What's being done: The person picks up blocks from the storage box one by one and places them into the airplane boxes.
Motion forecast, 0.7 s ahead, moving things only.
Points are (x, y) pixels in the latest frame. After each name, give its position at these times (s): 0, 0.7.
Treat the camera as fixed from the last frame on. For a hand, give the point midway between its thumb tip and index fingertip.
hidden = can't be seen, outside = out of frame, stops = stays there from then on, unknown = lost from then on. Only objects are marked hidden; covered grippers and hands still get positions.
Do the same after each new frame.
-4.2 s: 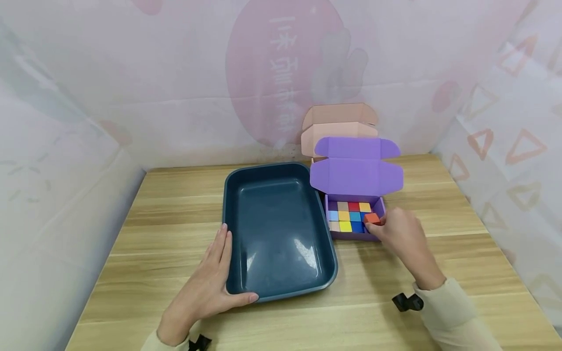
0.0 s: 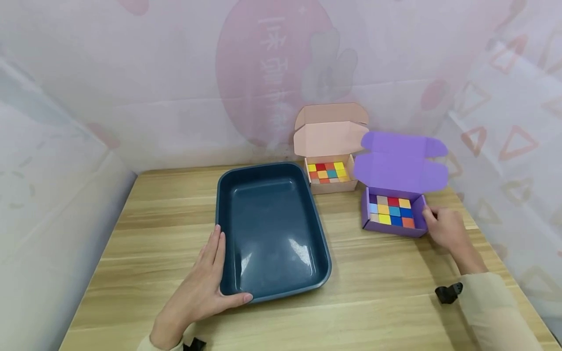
orange-red block: (408, 223) (417, 203)
purple cardboard airplane box: (397, 193) (404, 177)
right hand: (420, 214) (424, 193)

